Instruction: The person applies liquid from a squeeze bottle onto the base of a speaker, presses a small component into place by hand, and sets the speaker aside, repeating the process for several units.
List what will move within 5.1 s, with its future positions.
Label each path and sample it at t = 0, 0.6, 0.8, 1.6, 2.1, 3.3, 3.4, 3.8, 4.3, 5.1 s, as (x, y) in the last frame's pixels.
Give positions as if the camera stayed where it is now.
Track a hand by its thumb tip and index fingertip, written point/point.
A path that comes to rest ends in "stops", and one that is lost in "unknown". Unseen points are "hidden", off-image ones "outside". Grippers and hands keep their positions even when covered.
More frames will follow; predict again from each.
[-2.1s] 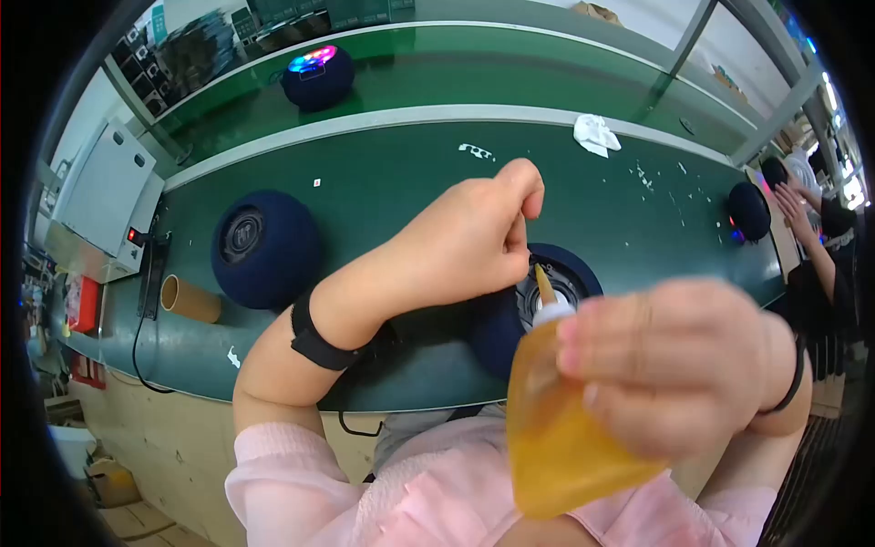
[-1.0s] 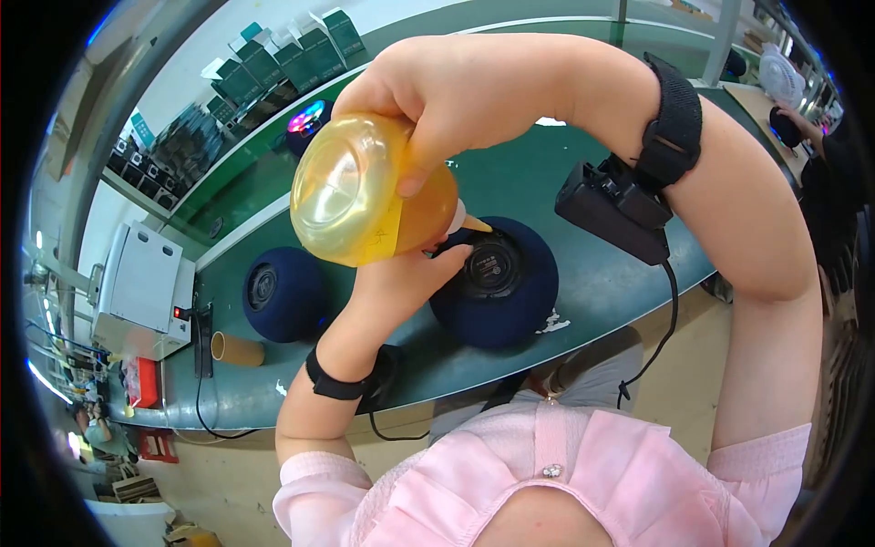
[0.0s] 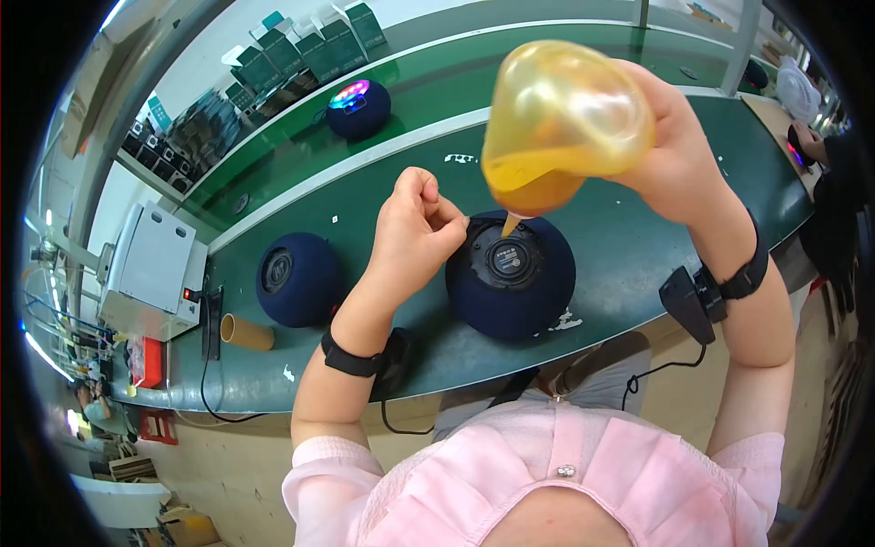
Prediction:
squeeze bottle of yellow glue: (561, 126) (582, 141) (582, 138) (631, 223) (616, 212) (591, 202) (618, 198) (637, 192) (647, 213) (673, 310)
round navy speaker: (510, 276) (509, 273) (507, 274) (509, 276) (519, 270) (710, 114) stops
round navy speaker: (358, 109) (358, 109) (358, 109) (358, 109) (358, 109) (358, 109) (358, 109) (447, 36) (553, 62) (545, 168)
left hand: (457, 219)/(428, 200) (463, 220)/(434, 199) (464, 220)/(435, 199) (454, 209)/(433, 192) (494, 328)/(459, 233) (382, 118)/(378, 118) (392, 106)/(390, 113) (433, 52)/(434, 73) (515, 114)/(500, 60) (743, 202)/(776, 136)
right hand: (579, 159)/(558, 82) (594, 152)/(596, 112) (591, 152)/(594, 109) (642, 239)/(646, 202) (635, 219)/(611, 206) (614, 206)/(586, 194) (636, 201)/(610, 188) (650, 198)/(630, 182) (663, 219)/(640, 202) (689, 321)/(665, 297)

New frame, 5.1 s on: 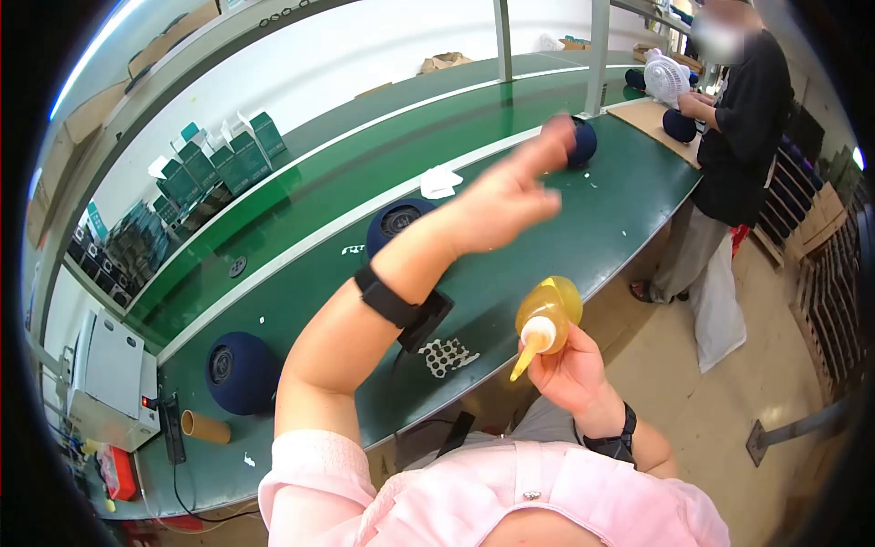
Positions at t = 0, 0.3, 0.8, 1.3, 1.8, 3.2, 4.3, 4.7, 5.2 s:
squeeze bottle of yellow glue: (548, 315) (589, 297) (547, 298) (562, 293) (568, 274) (487, 214) (431, 190) (442, 192) (418, 195)
round navy speaker: (403, 230) (403, 230) (403, 230) (405, 252) (412, 300) (431, 320) stops
left hand: (555, 203)/(573, 135) (122, 277)/(92, 264) (343, 268)/(343, 251) (392, 260)/(379, 258) (400, 261)/(404, 244) (399, 282)/(382, 258) stops
right hand: (567, 318)/(537, 307) (598, 303)/(574, 290) (565, 300)/(541, 290) (580, 294)/(557, 282) (585, 277)/(563, 261) (494, 218)/(489, 196) (439, 192)/(430, 173) (448, 195)/(441, 176) (429, 211)/(409, 160)

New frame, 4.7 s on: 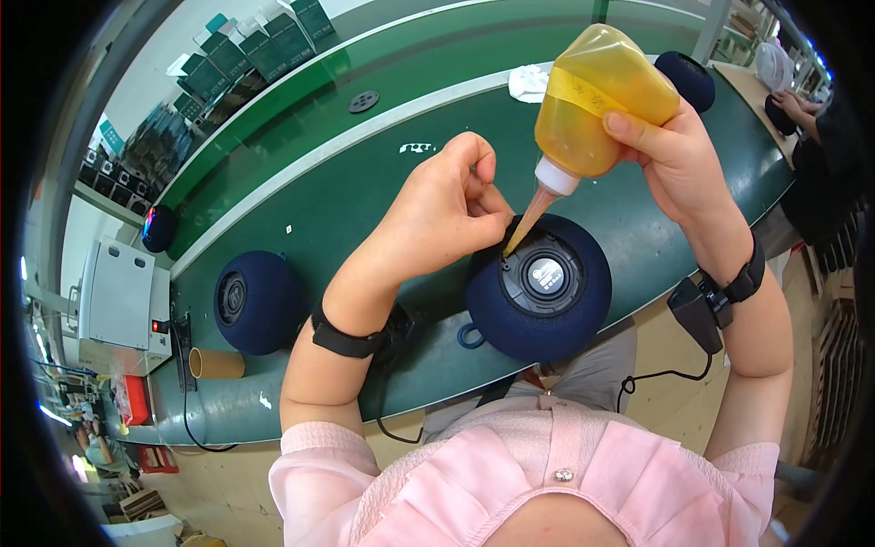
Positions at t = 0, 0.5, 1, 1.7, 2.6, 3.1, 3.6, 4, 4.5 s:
squeeze bottle of yellow glue: (597, 107) (586, 104) (590, 98) (415, 156) (606, 144) (687, 170) (683, 171) (633, 120) (595, 137)
round navy speaker: (539, 287) (539, 290) (540, 291) (537, 292) (538, 291) (545, 293) (545, 294) (537, 276) (495, 265)
left hand: (497, 216)/(479, 182) (500, 216)/(482, 179) (502, 218)/(493, 179) (510, 220)/(503, 157) (501, 211)/(493, 174) (537, 390)/(551, 370) (530, 353)/(559, 317) (476, 318)/(526, 267) (422, 216)/(450, 200)
right hand: (614, 116)/(595, 82) (607, 139)/(571, 42) (613, 135)/(582, 31) (498, 142)/(452, 116) (633, 180)/(614, 71) (689, 211)/(700, 119) (690, 241)/(686, 112) (656, 149)/(631, 76) (606, 169)/(602, 108)

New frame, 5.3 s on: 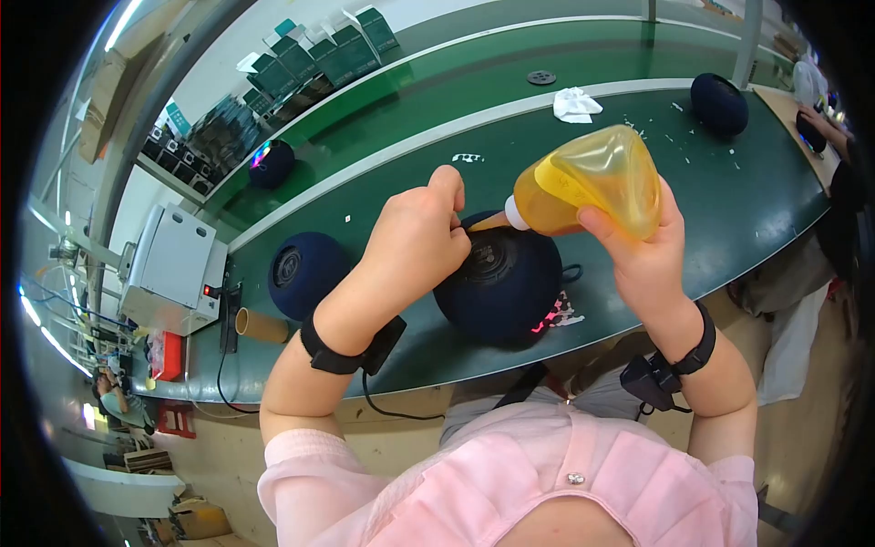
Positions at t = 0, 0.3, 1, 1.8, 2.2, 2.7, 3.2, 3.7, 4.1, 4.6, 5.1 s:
squeeze bottle of yellow glue: (585, 187) (589, 209) (587, 167) (588, 170) (589, 177) (577, 161) (509, 167) (410, 186) (383, 194) (389, 221) (572, 242)
left hand: (452, 230)/(449, 206) (444, 222)/(436, 199) (449, 227)/(428, 209) (450, 228)/(431, 211) (448, 228)/(429, 211) (459, 222)/(441, 196) (500, 214)/(517, 188) (458, 202)/(467, 132) (477, 214)/(469, 151) (485, 221)/(484, 161) (488, 211)/(470, 184)
right hand: (583, 215)/(606, 166) (584, 245)/(615, 184) (594, 189)/(602, 141) (591, 193)/(605, 140) (591, 198)/(612, 145) (588, 183)/(584, 123) (531, 181)/(524, 142) (450, 176)/(438, 144) (429, 166)/(411, 152) (440, 196)/(414, 173) (583, 245)/(585, 201)

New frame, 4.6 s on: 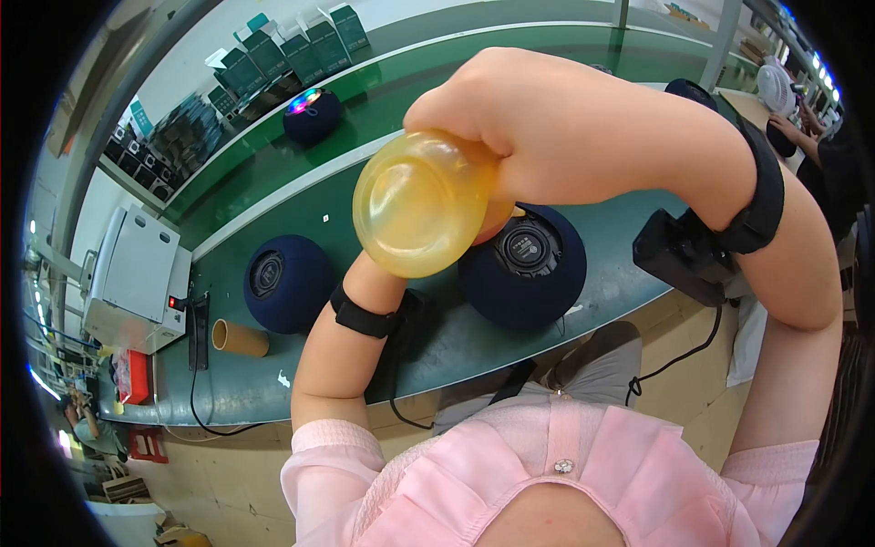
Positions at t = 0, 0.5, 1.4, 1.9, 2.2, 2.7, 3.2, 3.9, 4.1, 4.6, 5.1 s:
squeeze bottle of yellow glue: (428, 202) (613, 224) (682, 215) (700, 204) (677, 182) (675, 184) (678, 183) (699, 182) (698, 181) (700, 162) (629, 79)
round navy speaker: (522, 267) (520, 268) (604, 222) (712, 136) stops
round navy speaker: (312, 116) (312, 116) (312, 116) (312, 116) (360, 86) (385, 74) (518, 100) (555, 207) (557, 203) (540, 203) (532, 222)
left hand: (500, 211)/(501, 151) (499, 202)/(483, 174) (576, 253)/(547, 187) (560, 85)/(546, 80) (354, 88)/(337, 103) (384, 75)/(355, 92) (493, 148)/(484, 77) (524, 171)/(527, 153) (538, 162)/(551, 144) (512, 154)/(508, 131) (528, 172)/(519, 148)
right hand: (485, 177)/(461, 152) (622, 227)/(627, 187) (690, 224)/(673, 210) (707, 216)/(692, 199) (684, 192)/(670, 176) (682, 190)/(668, 174) (684, 188)/(670, 170) (709, 194)/(694, 175) (710, 191)/(696, 173) (714, 174)/(700, 152) (642, 104)/(632, 46)

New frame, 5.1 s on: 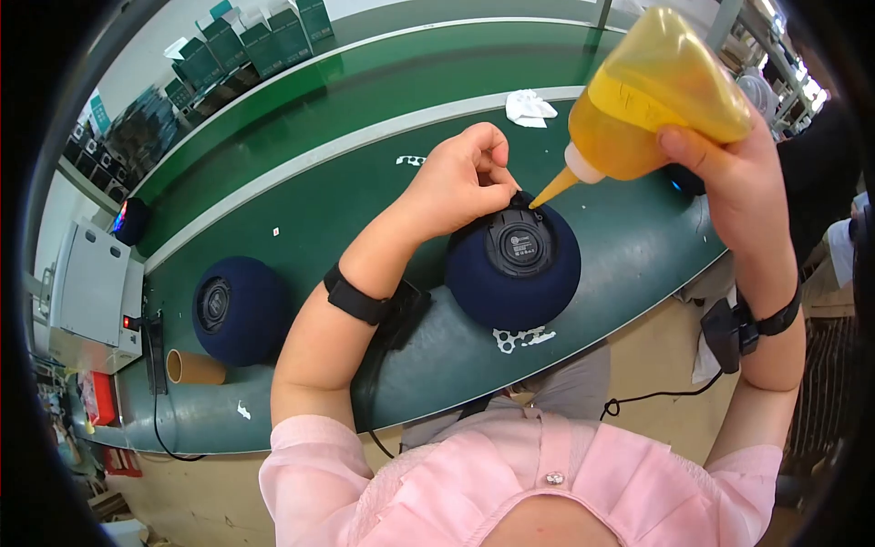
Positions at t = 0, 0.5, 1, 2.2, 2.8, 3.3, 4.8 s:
squeeze bottle of yellow glue: (648, 104) (766, 169) (761, 213) (760, 233) (761, 236) (760, 230) (746, 193)
round navy speaker: (513, 264) (542, 256) (589, 263) (611, 272) (613, 273) (604, 276) (618, 286)
left hand: (505, 191)/(496, 164) (533, 241)/(509, 180) (539, 240)/(506, 189) (543, 241)/(512, 182) (549, 245)/(516, 178) (533, 230)/(508, 185) (512, 212)/(511, 197)
right hand: (663, 138)/(654, 64) (782, 193)/(769, 154) (771, 232)/(764, 201) (768, 250)/(764, 221) (768, 253)/(766, 225) (769, 248)/(764, 220) (762, 217)/(751, 180)

